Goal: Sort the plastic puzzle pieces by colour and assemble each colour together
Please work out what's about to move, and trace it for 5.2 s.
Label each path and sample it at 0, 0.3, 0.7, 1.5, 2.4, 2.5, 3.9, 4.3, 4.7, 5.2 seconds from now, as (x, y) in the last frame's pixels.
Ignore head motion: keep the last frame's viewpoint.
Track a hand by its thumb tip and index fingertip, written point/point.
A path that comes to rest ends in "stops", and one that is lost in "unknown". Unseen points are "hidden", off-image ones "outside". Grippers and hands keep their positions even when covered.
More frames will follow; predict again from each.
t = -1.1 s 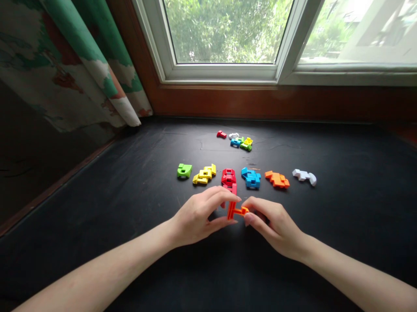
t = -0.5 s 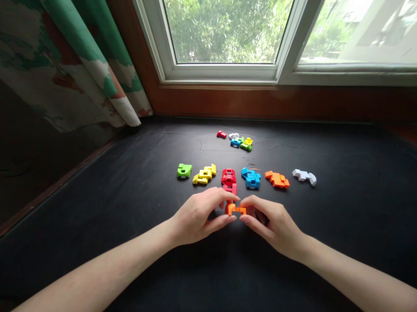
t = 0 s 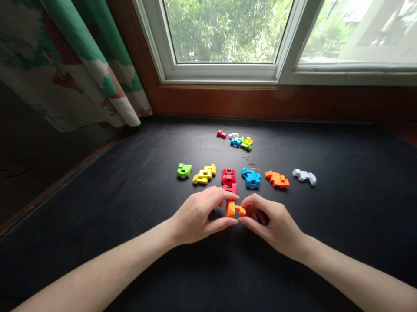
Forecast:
left hand: (233, 219)/(237, 201) (233, 218)/(238, 200) (232, 218)/(239, 200) (236, 219)/(228, 213) (237, 221)/(224, 216) (233, 214)/(225, 215) (230, 213)/(225, 209) (232, 215)/(227, 210) (235, 219)/(230, 211) (236, 222)/(233, 218)
right hand: (240, 216)/(241, 214) (243, 215)/(244, 213) (242, 212)/(241, 213) (242, 211)/(241, 213) (240, 216)/(239, 215) (242, 214)/(239, 213) (244, 213)/(235, 196) (245, 213)/(234, 193) (246, 215)/(234, 194) (247, 211)/(239, 208)

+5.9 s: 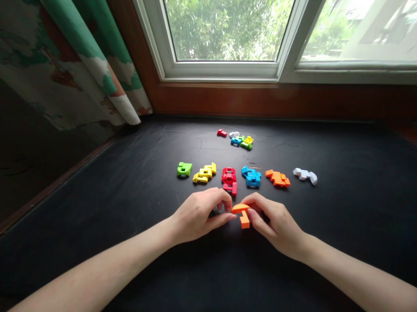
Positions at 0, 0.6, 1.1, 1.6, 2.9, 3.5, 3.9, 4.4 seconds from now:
orange T-shaped puzzle piece: (243, 214) (238, 218) (237, 216) (236, 216) (233, 214) (233, 210) (234, 209) (234, 207)
left hand: (233, 215)/(229, 211) (239, 229)/(236, 210) (239, 227)/(240, 213) (238, 228)/(242, 211) (238, 229)/(239, 207) (235, 220)/(237, 202) (230, 206)/(236, 201) (232, 211)/(237, 196)
right hand: (246, 210)/(241, 212) (243, 210)/(244, 220) (243, 210)/(242, 216) (241, 213)/(242, 219) (239, 219)/(244, 221) (241, 218)/(241, 216) (242, 217)/(240, 215) (244, 216)/(240, 210)

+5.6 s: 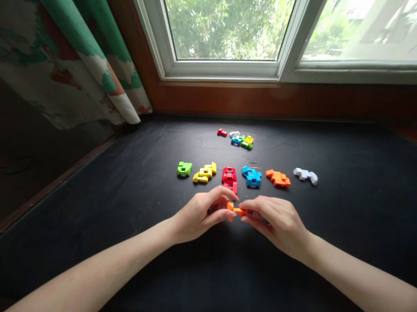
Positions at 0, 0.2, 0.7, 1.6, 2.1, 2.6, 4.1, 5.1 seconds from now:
orange T-shaped puzzle piece: (235, 211) (236, 209) (274, 180) (277, 188) (277, 187) stops
small red puzzle piece: (222, 133) (222, 133) (222, 133) (222, 133) (222, 133) (222, 133) (221, 133) (243, 203)
left hand: (234, 212)/(235, 204) (234, 215)/(235, 203) (231, 208)/(235, 197) (232, 211)/(236, 200) (233, 212)/(237, 201) (232, 210)/(236, 200) (219, 136)/(222, 135) (240, 214)/(240, 202)
right hand: (244, 217)/(242, 212) (243, 217)/(241, 212) (283, 182)/(278, 178) (281, 189)/(272, 172) (279, 187)/(269, 171) (279, 188)/(270, 171) (259, 217)/(247, 219) (248, 197)/(246, 199)

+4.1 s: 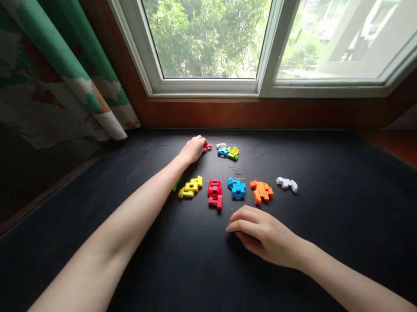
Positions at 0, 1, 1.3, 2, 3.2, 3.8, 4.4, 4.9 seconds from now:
small red puzzle piece: (207, 146) (218, 221) (219, 218) (219, 225) (222, 216) (220, 226) (218, 221) (218, 221)
left hand: (206, 150)/(208, 148) (220, 231)/(220, 219) (220, 225)/(219, 214) (225, 233)/(215, 230) (211, 220)/(214, 216) (218, 226)/(220, 218) (218, 223)/(214, 220) (222, 232)/(212, 222)
right hand: (240, 232)/(228, 235) (227, 214)/(227, 215) (227, 217)/(227, 210) (226, 218)/(227, 214) (228, 220)/(222, 206) (228, 225)/(221, 207) (226, 225)/(222, 209) (226, 221)/(223, 212)

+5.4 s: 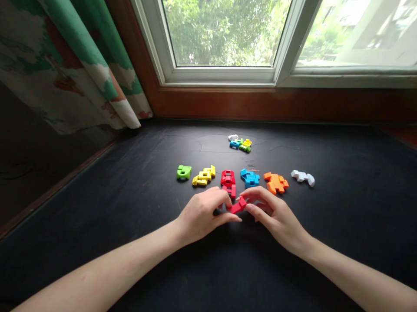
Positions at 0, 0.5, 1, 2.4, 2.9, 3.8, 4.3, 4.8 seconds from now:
small red puzzle piece: (238, 206) (239, 206) (241, 203) (240, 207) (241, 207) (232, 203) (230, 202) (229, 200)
left hand: (240, 219)/(228, 212) (242, 219)/(230, 213) (236, 207)/(229, 212) (239, 213)/(234, 207) (233, 201)/(231, 204) (230, 205)/(224, 203) (230, 202)/(220, 199) (230, 201)/(223, 191)
right hand: (244, 205)/(240, 200) (246, 203)/(239, 199) (244, 208)/(239, 198) (248, 202)/(246, 217) (247, 214)/(241, 205) (251, 201)/(252, 213) stops

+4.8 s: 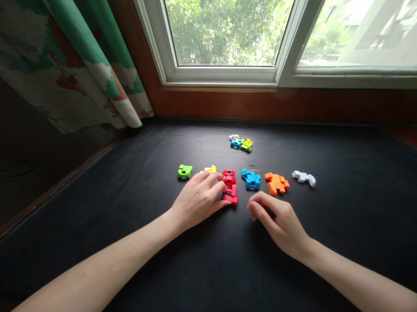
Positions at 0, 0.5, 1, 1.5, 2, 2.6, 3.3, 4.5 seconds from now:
blue puzzle piece with square hole: (236, 144) (236, 144) (236, 144) (240, 141) (234, 143) (241, 198) (243, 204) (243, 202)
left hand: (231, 201)/(223, 191) (231, 200)/(224, 189) (227, 178)/(227, 171) (239, 143)/(236, 139) (232, 146)/(235, 139) (236, 207)/(239, 188) (240, 214)/(241, 195) (234, 204)/(239, 188)
right hand: (251, 202)/(251, 214) (251, 204)/(246, 208) (250, 206)/(248, 213) (253, 207)/(251, 215) (252, 208)/(251, 215) (251, 204)/(249, 207) (247, 210)/(245, 213) (249, 205)/(250, 204)

